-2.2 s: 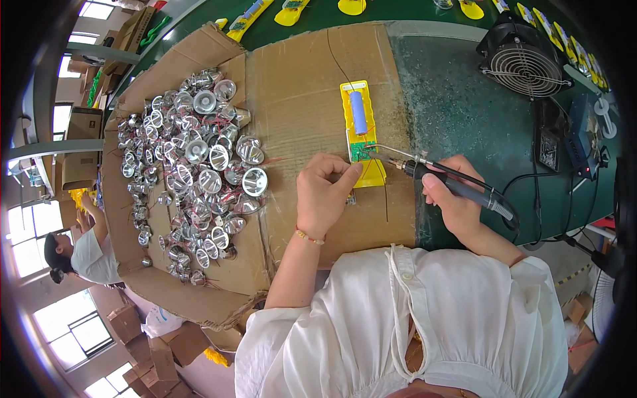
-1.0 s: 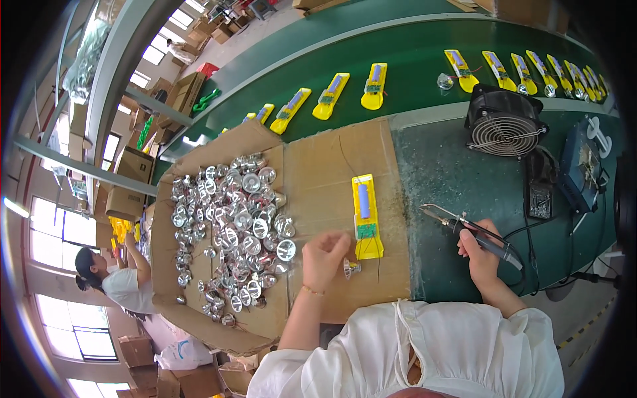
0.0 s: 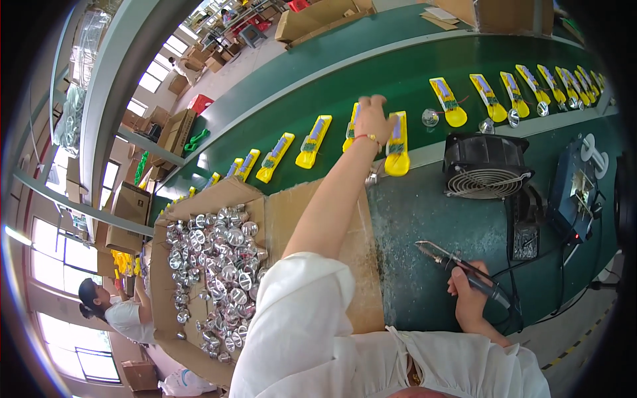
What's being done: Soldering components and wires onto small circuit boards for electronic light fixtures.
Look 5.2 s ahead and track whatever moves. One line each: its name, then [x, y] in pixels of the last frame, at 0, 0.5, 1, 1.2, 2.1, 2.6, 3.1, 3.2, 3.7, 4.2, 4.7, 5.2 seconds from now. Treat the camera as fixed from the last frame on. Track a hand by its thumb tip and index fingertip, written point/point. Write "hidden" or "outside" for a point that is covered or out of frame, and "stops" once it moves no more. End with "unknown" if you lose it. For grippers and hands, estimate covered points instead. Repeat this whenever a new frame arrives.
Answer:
soldering iron with solder feeder: [470, 276] [470, 274] [467, 268] [464, 275] [443, 296] [427, 307] [417, 301] [419, 303] [414, 303] [415, 301] [410, 296] [422, 290]
yellow housing with battery and circuit board: [352, 129] [351, 179] [343, 262] stops
silver reflector cup with wires: [372, 177] [381, 162] stops
left hand: [392, 119]/[382, 103] [356, 201]/[349, 172] [302, 297]/[289, 282] [313, 305]/[295, 290] [315, 284]/[312, 277] [330, 284]/[329, 281] [334, 279]/[334, 280] [337, 282]/[336, 282] [339, 281]/[337, 282] [339, 280]/[337, 282] [340, 281]/[339, 283] [338, 276]/[337, 279]
right hand: [456, 266]/[461, 268] [455, 264]/[459, 266] [454, 260]/[456, 263] [450, 265]/[454, 266] [424, 288]/[430, 286] [399, 301]/[407, 296] [394, 298]/[403, 292] [396, 297]/[404, 293] [391, 296]/[400, 292] [394, 295]/[402, 290] [388, 290]/[396, 286] [400, 282]/[406, 279]

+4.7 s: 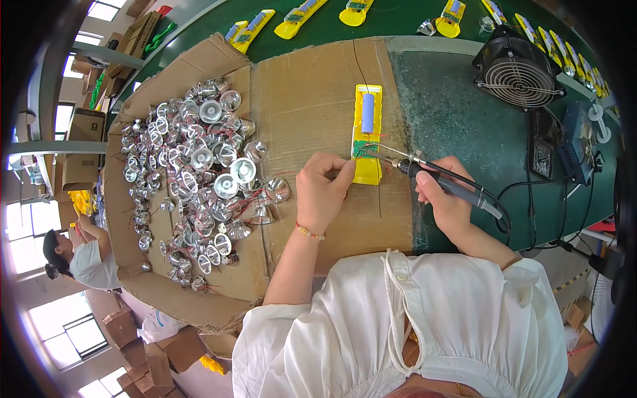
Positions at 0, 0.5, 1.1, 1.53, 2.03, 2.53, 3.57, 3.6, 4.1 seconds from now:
soldering iron with solder feeder: [445, 182] [457, 177] [479, 175] [472, 166] [481, 171] [484, 177] [490, 185] stops
yellow housing with battery and circuit board: [367, 134] [367, 134] [413, 40] outside stops
yellow housing with battery and circuit board: [357, 8] [357, 8] [357, 8] [375, 4] [359, 127] stops
silver reflector cup with wires: hidden hidden [404, 86] [441, 24] stops
silver reflector cup with wires: hidden hidden hidden hidden hidden hidden [274, 199] [274, 199] [309, 183]
left hand: [350, 164]/[346, 167] [346, 158]/[343, 163] [384, 66]/[377, 73] [371, 27]/[365, 8] [326, 186]/[294, 155] [300, 186]/[281, 181] [266, 173]/[256, 168] [261, 173]/[250, 171] [307, 164]/[301, 162]
right hand: [420, 173]/[426, 170] [434, 164]/[437, 163] [464, 164]/[467, 165] [457, 159]/[462, 161] [462, 157]/[466, 159] [465, 163]/[468, 163] [470, 170]/[472, 167] stops

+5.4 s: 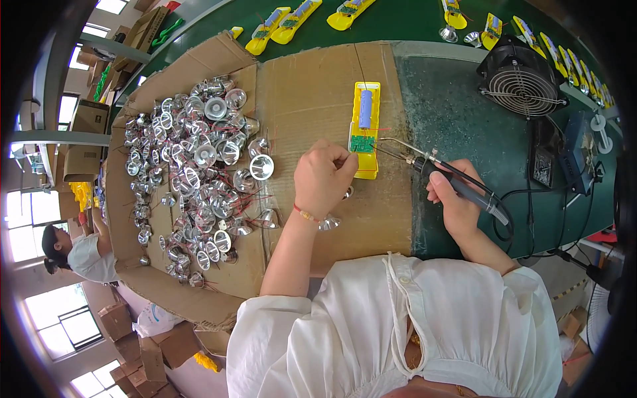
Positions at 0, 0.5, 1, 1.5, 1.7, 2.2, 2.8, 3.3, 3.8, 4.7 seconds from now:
soldering iron with solder feeder: [455, 182] [458, 185] [446, 187] [458, 183] [466, 185] [487, 185] [474, 180] [483, 180] [489, 189] [448, 193]
yellow housing with battery and circuit board: [363, 130] [363, 130] [363, 130] [363, 130] [363, 130] [383, 99] [450, 19] stops
yellow housing with battery and circuit board: [349, 11] [349, 11] [349, 11] [349, 11] [349, 11] [349, 11] [368, 18] [362, 144] stops
silver reflector cup with wires: [346, 192] hidden hidden hidden hidden [364, 160] [425, 33] stops
silver reflector cup with wires: [329, 223] [329, 223] [329, 223] [329, 223] [329, 223] [329, 223] [325, 221] [322, 219] [322, 201] [350, 205]
left hand: [353, 153]/[347, 159] [358, 167]/[354, 167] [357, 159]/[354, 160] [356, 158]/[352, 161] [356, 159]/[353, 163] [357, 129]/[352, 133] [362, 41]/[351, 41] [336, 222]/[303, 208] [304, 177]/[301, 160] [355, 169]/[352, 171]
right hand: [433, 173]/[439, 170] [434, 175]/[440, 172] [420, 177]/[427, 175] [437, 172]/[442, 169] [447, 174]/[450, 170] [470, 173]/[473, 171] [458, 169]/[462, 169] [463, 166]/[465, 167] [472, 174]/[474, 174] [418, 185]/[426, 181]

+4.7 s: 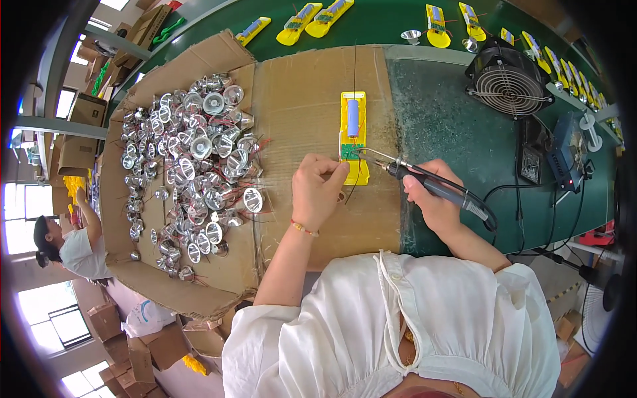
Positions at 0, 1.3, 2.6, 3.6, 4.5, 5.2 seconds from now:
soldering iron with solder feeder: [435, 186] [436, 187] [465, 181] [471, 175] [433, 189] [441, 189]
yellow housing with battery and circuit board: [353, 138] [353, 138] [390, 39] [435, 25] stops
silver reflector cup with wires: [339, 197] hidden [375, 77] [416, 36] stops
silver reflector cup with wires: hidden hidden hidden [255, 144] [341, 198] [338, 198]
left hand: [344, 164]/[342, 166] [349, 167]/[345, 169] [376, 48]/[364, 54] [267, 145]/[259, 146] [342, 165]/[338, 168] [339, 166]/[336, 169]
right hand: [406, 178]/[413, 175] [409, 179]/[416, 176] [444, 169]/[449, 169] [455, 162]/[456, 163] [403, 178]/[410, 177] [416, 179]/[422, 178]

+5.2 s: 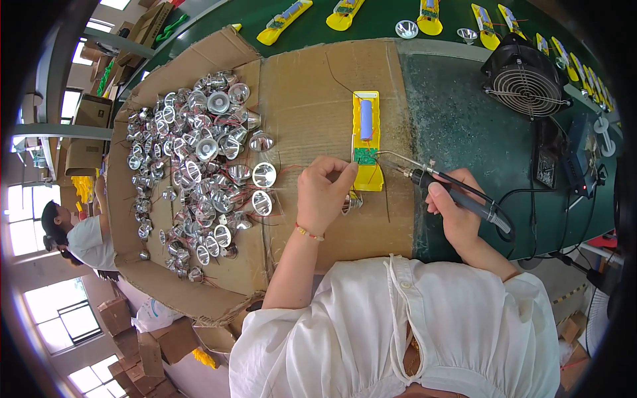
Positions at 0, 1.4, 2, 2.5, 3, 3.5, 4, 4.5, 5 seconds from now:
soldering iron with solder feeder: [458, 195] [454, 198] [476, 198] [485, 193] [480, 192] [489, 183] [488, 200] [453, 199] [448, 198]
yellow housing with battery and circuit board: [366, 141] [366, 141] [366, 141] [404, 54] [433, 9] stops
yellow housing with battery and circuit board: [344, 12] [344, 12] [344, 12] [344, 12] [369, 32] [362, 137] stops
silver reflector cup with wires: [351, 201] [357, 204] [357, 203] [405, 92] [429, 28] stops
silver reflector cup with wires: hidden hidden hidden hidden hidden [266, 174] [289, 177] [343, 179] [343, 177]
left hand: [353, 166]/[349, 169] [365, 172]/[358, 171] [362, 171]/[355, 173] [377, 75]/[370, 82] [343, 51]/[337, 55] [256, 161]/[249, 153] [305, 163]/[300, 158] [355, 161]/[348, 165] [357, 162]/[352, 166]
right hand: [433, 184]/[439, 182] [427, 186]/[433, 184] [456, 182]/[457, 180] [464, 177]/[466, 176] [462, 179]/[465, 179] [473, 171]/[472, 172] [468, 188]/[470, 184] [425, 188]/[433, 182] [421, 189]/[429, 184]

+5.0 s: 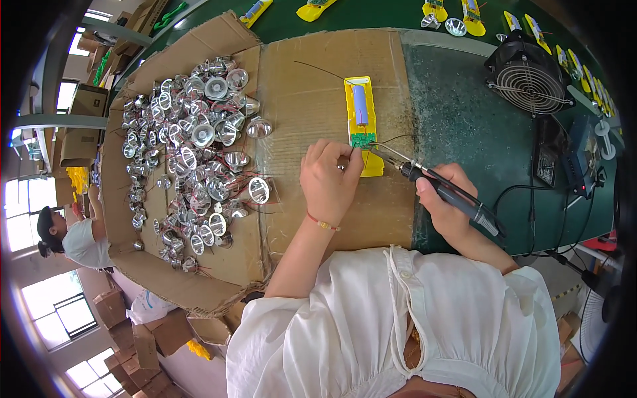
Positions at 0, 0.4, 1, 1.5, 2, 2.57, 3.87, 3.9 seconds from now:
soldering iron with solder feeder: [448, 190] [455, 192] [446, 180] [443, 177] [479, 190] [479, 181] [482, 186] [482, 188]
yellow housing with battery and circuit board: [362, 126] [362, 126] [362, 126] [362, 126] [362, 124] [421, 3] stops
yellow housing with battery and circuit board: [317, 6] [317, 6] [317, 6] [317, 6] [317, 6] outside [370, 125] [370, 125]
silver reflector cup with wires: [341, 167] [340, 168] hidden hidden hidden [408, 26] stops
silver reflector cup with wires: hidden hidden hidden hidden hidden hidden [320, 177] [332, 182]
left hand: [356, 152]/[350, 156] [355, 151]/[349, 157] [354, 148]/[346, 157] [356, 149]/[350, 160] [352, 151]/[343, 155] [377, 4]/outside [320, 139]/[314, 136] [330, 146]/[324, 144]
right hand: [421, 180]/[428, 176] [429, 179]/[436, 176] [419, 168]/[426, 165] [417, 165]/[424, 164] [461, 177]/[465, 173] [459, 167]/[465, 167] [461, 169]/[465, 168] [456, 171]/[460, 168]

